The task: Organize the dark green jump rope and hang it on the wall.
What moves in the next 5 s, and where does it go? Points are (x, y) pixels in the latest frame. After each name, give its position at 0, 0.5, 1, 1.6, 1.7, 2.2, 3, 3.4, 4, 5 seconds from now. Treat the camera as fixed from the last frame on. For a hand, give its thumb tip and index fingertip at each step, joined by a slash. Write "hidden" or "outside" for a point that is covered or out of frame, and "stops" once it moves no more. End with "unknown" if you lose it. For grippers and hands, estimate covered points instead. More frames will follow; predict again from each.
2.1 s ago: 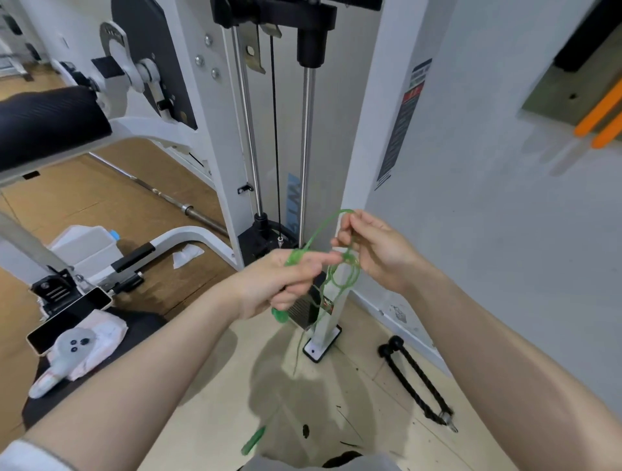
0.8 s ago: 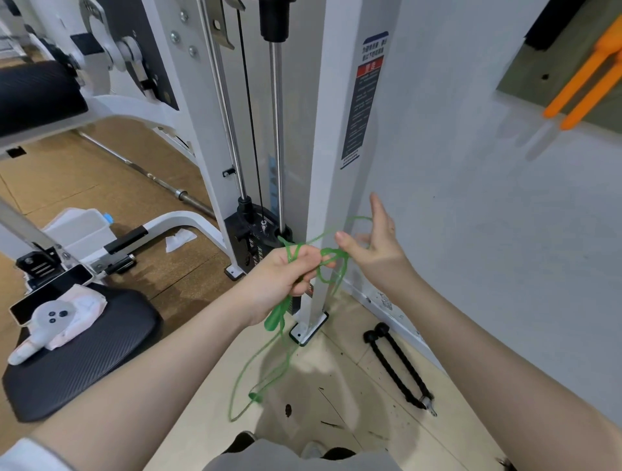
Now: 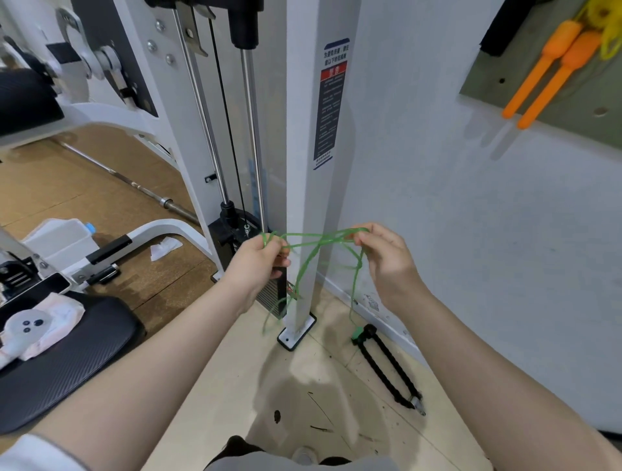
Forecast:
green jump rope: (319, 245) (310, 281) (346, 258) (304, 278) (304, 275) (294, 307) (353, 322) (331, 344) (296, 304) (270, 314)
left hand: (276, 236)/(287, 244) (299, 235)/(309, 238) (288, 256)/(286, 257) (217, 264)/(241, 292) (213, 272)/(248, 287) (201, 266)/(210, 282) (362, 300)/(366, 309) (294, 311)/(287, 326) (197, 253)/(252, 262) (200, 309)/(183, 318)
right hand: (354, 230)/(358, 240) (332, 278)/(355, 291) (416, 210)/(415, 218) (480, 253)/(446, 258) (465, 261)/(416, 251) (422, 287)/(469, 256) (343, 241)/(355, 261) (370, 282)/(372, 300) (436, 233)/(396, 261) (429, 280)/(445, 302)

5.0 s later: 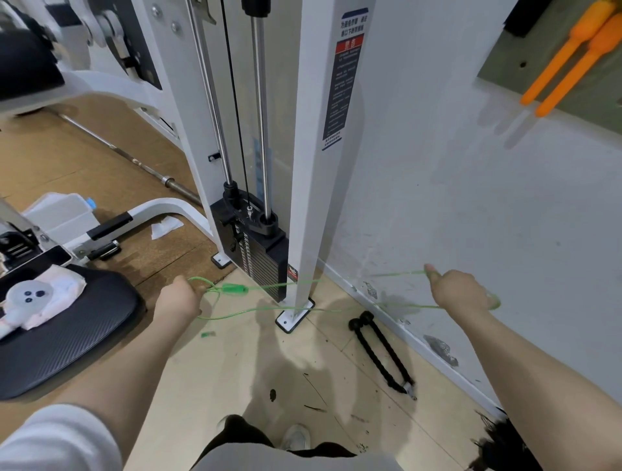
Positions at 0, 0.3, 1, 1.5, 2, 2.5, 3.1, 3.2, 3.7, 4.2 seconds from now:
green jump rope: (272, 294) (259, 285) (333, 281) (294, 304) (278, 262) (299, 289) (304, 263) (307, 263) (314, 255) (301, 251)
left hand: (202, 286)/(185, 294) (217, 281)/(223, 290) (334, 297)/(329, 318) (345, 256)/(362, 264) (255, 206)/(259, 186) (343, 212)/(372, 254) (348, 195)/(366, 279) (345, 172)/(384, 217) (348, 196)/(362, 281) (312, 185)/(335, 236)
right hand: (432, 268)/(447, 291) (425, 231)/(383, 220) (409, 207)/(382, 201) (340, 274)/(335, 221) (324, 299)/(309, 294) (331, 232)/(329, 241) (341, 216)/(347, 224) (333, 231)/(330, 241) (351, 209)/(356, 212) (332, 260)/(325, 260)

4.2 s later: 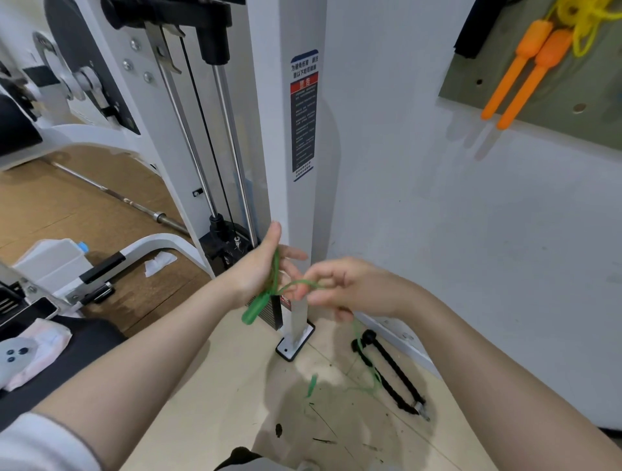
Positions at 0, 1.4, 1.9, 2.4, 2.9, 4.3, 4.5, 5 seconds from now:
green jump rope: (272, 289) (238, 276) (233, 257) (205, 251) (194, 246) (193, 271) stops
left hand: (279, 221)/(310, 268) (266, 240)/(280, 242) (236, 253)/(234, 276) (218, 254)/(233, 241) (206, 244)/(200, 252) (212, 258)/(195, 274) (217, 254)/(200, 268) (215, 243)/(187, 263)
right hand: (302, 297)/(295, 298) (274, 297)/(248, 290) (265, 257)/(257, 267) (232, 262)/(227, 260) (200, 265)/(190, 258) (237, 245)/(230, 242) (222, 249)/(214, 251) (226, 254)/(237, 237)

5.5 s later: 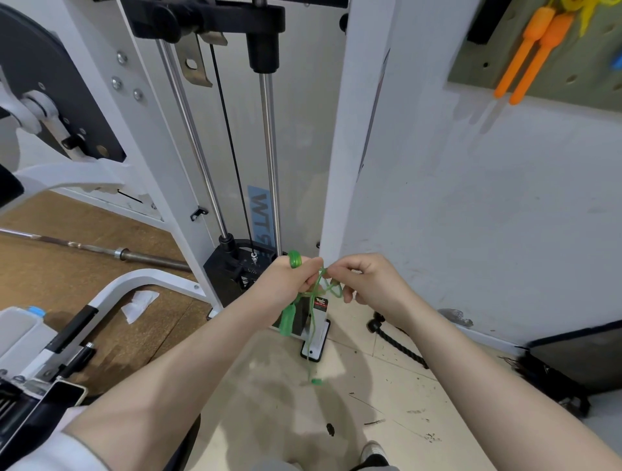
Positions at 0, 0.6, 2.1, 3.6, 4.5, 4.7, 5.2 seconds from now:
green jump rope: (311, 291) (270, 292) (274, 314) (275, 294) (288, 302) (272, 269) (286, 276)
left hand: (320, 258)/(306, 282) (285, 265)/(268, 282) (272, 292)/(257, 309) (312, 242)/(307, 268) (306, 274)/(353, 279) (287, 233)/(281, 208) (304, 247)/(319, 233)
right hand: (327, 268)/(322, 281) (358, 231)/(353, 237) (390, 293)/(430, 306) (299, 319)/(304, 325) (317, 291)/(318, 307) (313, 349)/(300, 347) (306, 305)/(301, 308)

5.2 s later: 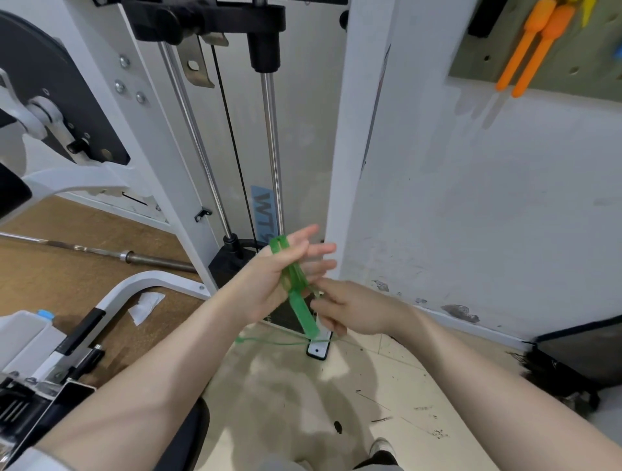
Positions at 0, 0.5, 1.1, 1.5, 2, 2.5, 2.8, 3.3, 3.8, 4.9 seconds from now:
green jump rope: (292, 274) (292, 297) (302, 301) (292, 296) (305, 318) (321, 303) (329, 292) (324, 292) (319, 265) (328, 263)
left hand: (310, 244)/(324, 230) (303, 248)/(348, 304) (313, 240)/(337, 314) (316, 262)/(327, 261) (338, 262)/(323, 355) (317, 254)/(325, 297) (325, 287)/(334, 281) (327, 287)/(322, 284) (295, 299)/(332, 258) (317, 238)/(339, 253)
right hand: (312, 302)/(308, 305) (320, 281)/(332, 298) (326, 268)/(336, 292) (315, 323)/(311, 305) (311, 329)/(298, 297) (330, 292)/(333, 299) (343, 276)/(333, 288) (345, 286)/(340, 279) (334, 277)/(317, 262) (336, 263)/(334, 229)

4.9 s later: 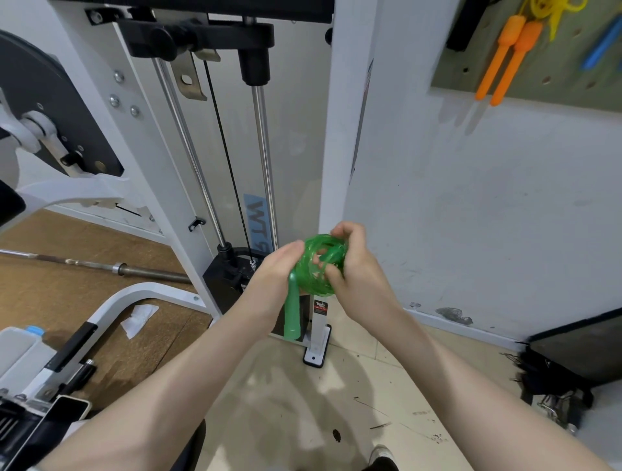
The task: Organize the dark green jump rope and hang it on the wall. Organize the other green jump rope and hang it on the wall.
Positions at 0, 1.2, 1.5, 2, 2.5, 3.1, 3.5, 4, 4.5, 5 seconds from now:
green jump rope: (320, 264) (577, 94) outside outside outside outside outside outside hidden hidden
left hand: (309, 240)/(329, 254) (541, 106)/(547, 91) outside outside unknown
right hand: (327, 264)/(324, 231) (548, 92)/(544, 95) outside outside unknown

